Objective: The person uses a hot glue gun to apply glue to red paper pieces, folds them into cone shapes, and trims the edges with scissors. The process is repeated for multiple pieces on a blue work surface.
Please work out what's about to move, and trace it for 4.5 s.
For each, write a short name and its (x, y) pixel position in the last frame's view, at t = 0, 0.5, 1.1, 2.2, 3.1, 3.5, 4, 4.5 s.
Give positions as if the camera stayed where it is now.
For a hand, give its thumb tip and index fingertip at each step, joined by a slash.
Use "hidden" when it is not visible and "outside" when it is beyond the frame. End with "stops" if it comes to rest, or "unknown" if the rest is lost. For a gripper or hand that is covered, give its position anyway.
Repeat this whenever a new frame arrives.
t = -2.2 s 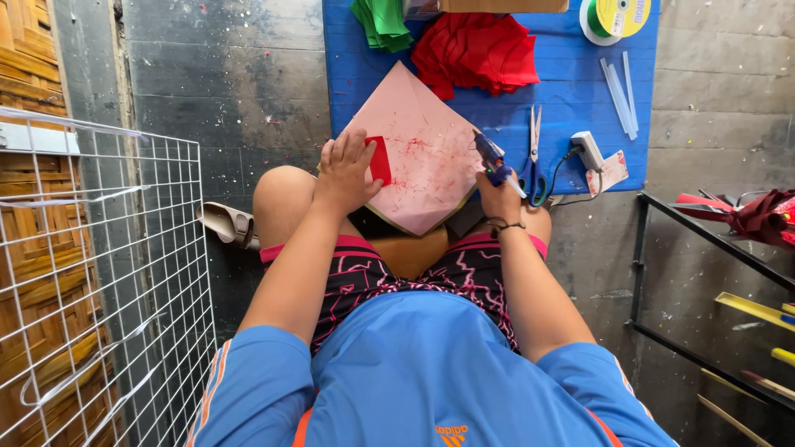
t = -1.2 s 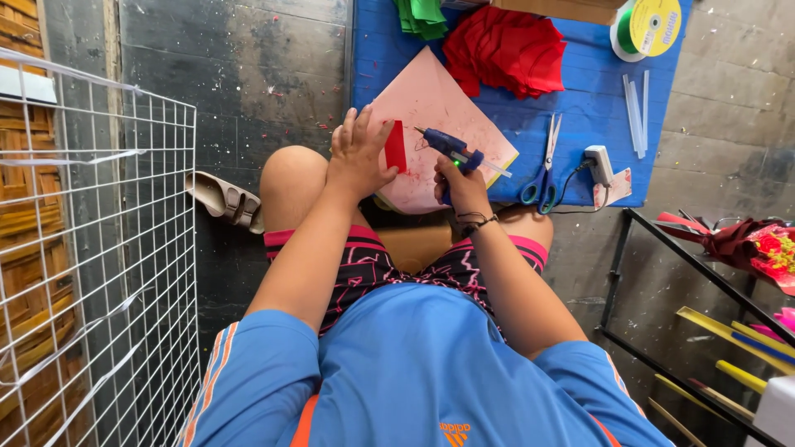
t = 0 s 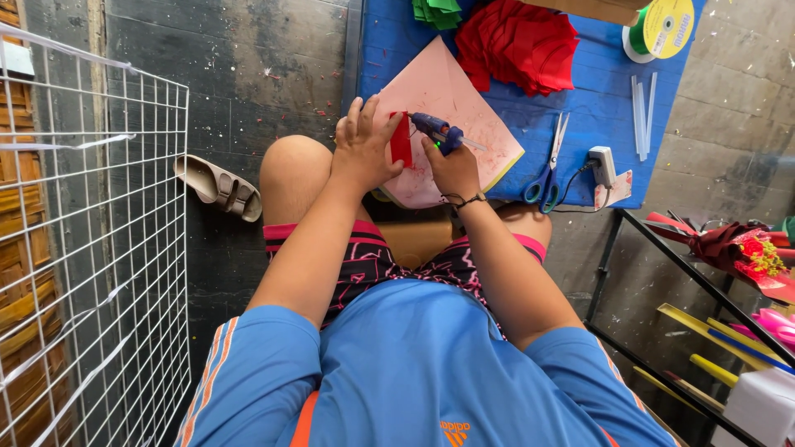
blue hot glue gun: (436, 130) (436, 133) (436, 137) (438, 153) (440, 166) (439, 172) stops
right hand: (420, 138)/(434, 149) (421, 141)/(435, 154) (423, 144)/(439, 155) (429, 161)/(439, 173) (430, 174)/(442, 188) (430, 182)/(441, 182) stops

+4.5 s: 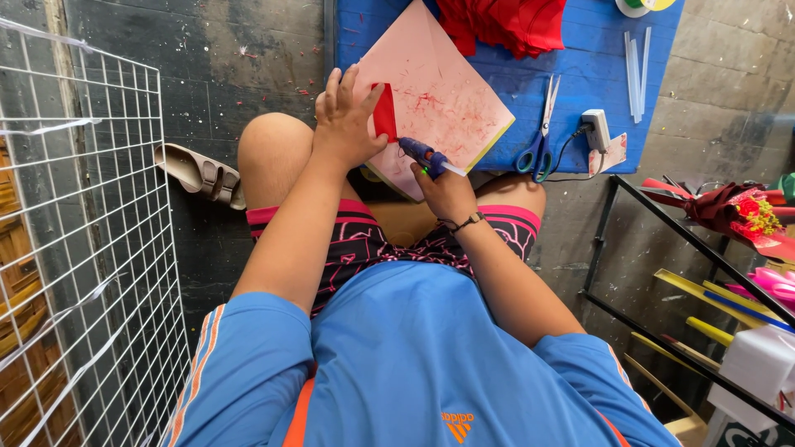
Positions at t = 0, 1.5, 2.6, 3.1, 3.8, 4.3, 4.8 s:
small red paper piece: (385, 112) (383, 112) (384, 117) (357, 108) (392, 136) (382, 144) (378, 127)
blue hot glue gun: (422, 154) (420, 157) (565, 130) (486, 121) (485, 112) stops
left hand: (385, 138)/(381, 86) (379, 133)/(379, 87) (377, 122)/(374, 99) (358, 92)/(362, 79) (399, 119)/(414, 85) (396, 130)/(410, 103) (365, 115)/(376, 115)
right hand: (414, 166)/(426, 166) (414, 169)/(429, 171) (545, 143)/(530, 146) (466, 130)/(478, 130) (544, 155)/(538, 149) (408, 134)/(405, 134) (397, 117)/(396, 119)

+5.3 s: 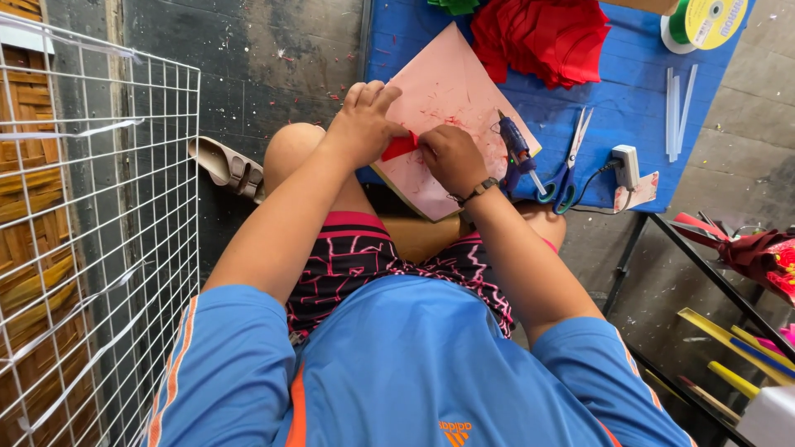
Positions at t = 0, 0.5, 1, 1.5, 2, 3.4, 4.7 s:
small red paper piece: (400, 145) (398, 146) (399, 144) (399, 146) (400, 146) (400, 137) (458, 182)
left hand: (392, 129)/(407, 135) (391, 134)/(407, 136) (389, 131)/(406, 131) (394, 134)/(411, 135) (397, 135)/(412, 135) (400, 129)/(401, 116) (460, 203)/(445, 140)
right hand: (421, 148)/(420, 141) (421, 146)/(419, 145) (424, 151)/(416, 145) (431, 151)/(416, 145) (436, 154)/(422, 138) (434, 170)/(431, 153) (461, 209)/(469, 196)

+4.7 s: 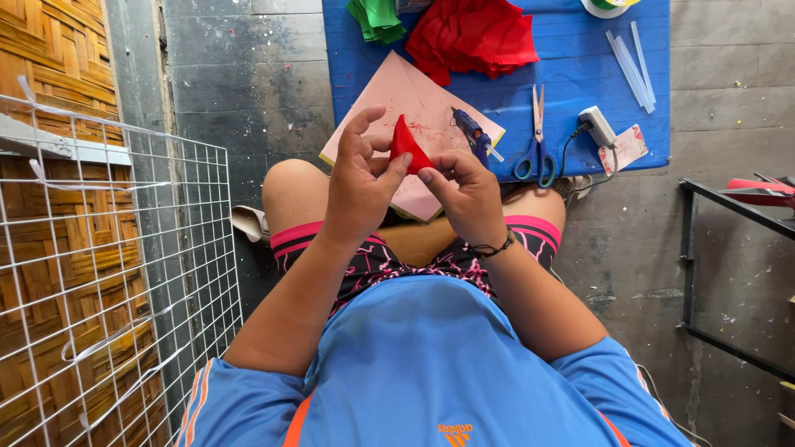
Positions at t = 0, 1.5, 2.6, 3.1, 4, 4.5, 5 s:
small red paper piece: (406, 148) (416, 140) (415, 139) (426, 140) (434, 143) stops
left hand: (409, 160)/(378, 111) (423, 174)/(386, 113) (423, 170)/(399, 113) (429, 168)/(392, 103) (435, 174)/(409, 101) stops
right hand: (421, 173)/(427, 163) (435, 171)/(434, 175) (440, 178)/(438, 173) (436, 167)/(445, 172) (441, 166)/(449, 170) (440, 167)/(445, 174) (446, 167)/(449, 159)

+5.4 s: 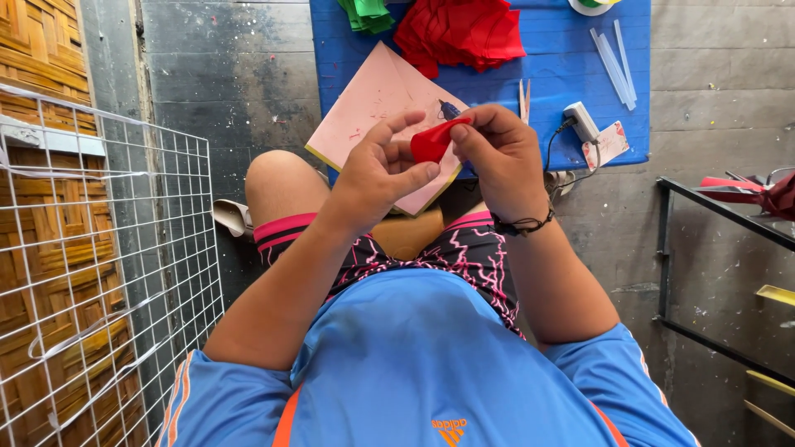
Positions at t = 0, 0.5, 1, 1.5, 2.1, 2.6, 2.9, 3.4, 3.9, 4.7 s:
small red paper piece: (434, 140) (426, 152) (421, 152) (423, 157) (423, 159) (424, 158) (427, 167) (433, 156) (422, 177) (423, 154)
left hand: (437, 170)/(423, 118) (436, 170)/(435, 169) (432, 168)/(434, 167) (426, 171)/(431, 167) (421, 176)/(424, 176) (434, 166)/(428, 150) (438, 144)/(437, 154) (438, 160)/(430, 162) (441, 155)/(435, 157) (416, 155)/(415, 160)
right hand: (454, 129)/(455, 125) (448, 146)/(450, 140) (454, 169)/(434, 158) (448, 158)/(439, 142) (436, 168)/(437, 169) (436, 169)/(438, 172) (436, 173)/(438, 176) (441, 167)/(441, 174) (434, 173)/(435, 182) (431, 170)/(431, 172)

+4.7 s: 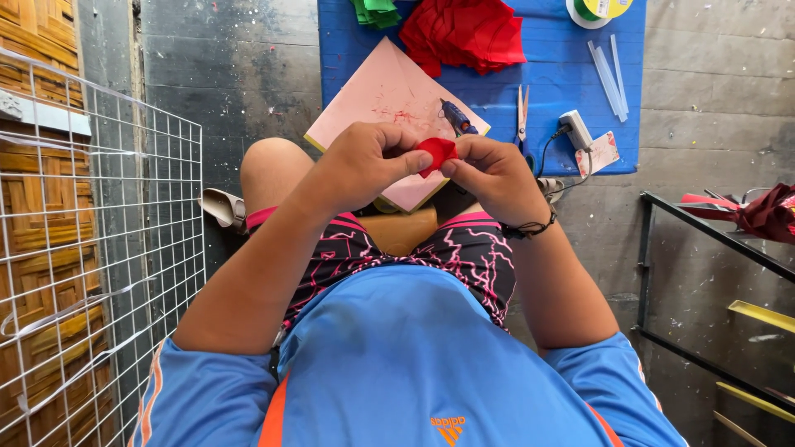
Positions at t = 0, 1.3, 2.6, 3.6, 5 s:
small red paper piece: (435, 154) (378, 149) (378, 170) (383, 173) (343, 160)
blue-handled scissors: (522, 135) (523, 139) (410, 191) (409, 199) (422, 205)
left hand: (430, 154)/(427, 159) (386, 151)/(380, 143) (395, 171)/(384, 163) (400, 172)/(390, 168) (357, 156)/(345, 154)
right hand: (442, 170)/(440, 172) (518, 164)/(535, 155) (398, 266)/(407, 190) (410, 274)/(400, 213) (417, 241)/(429, 203)

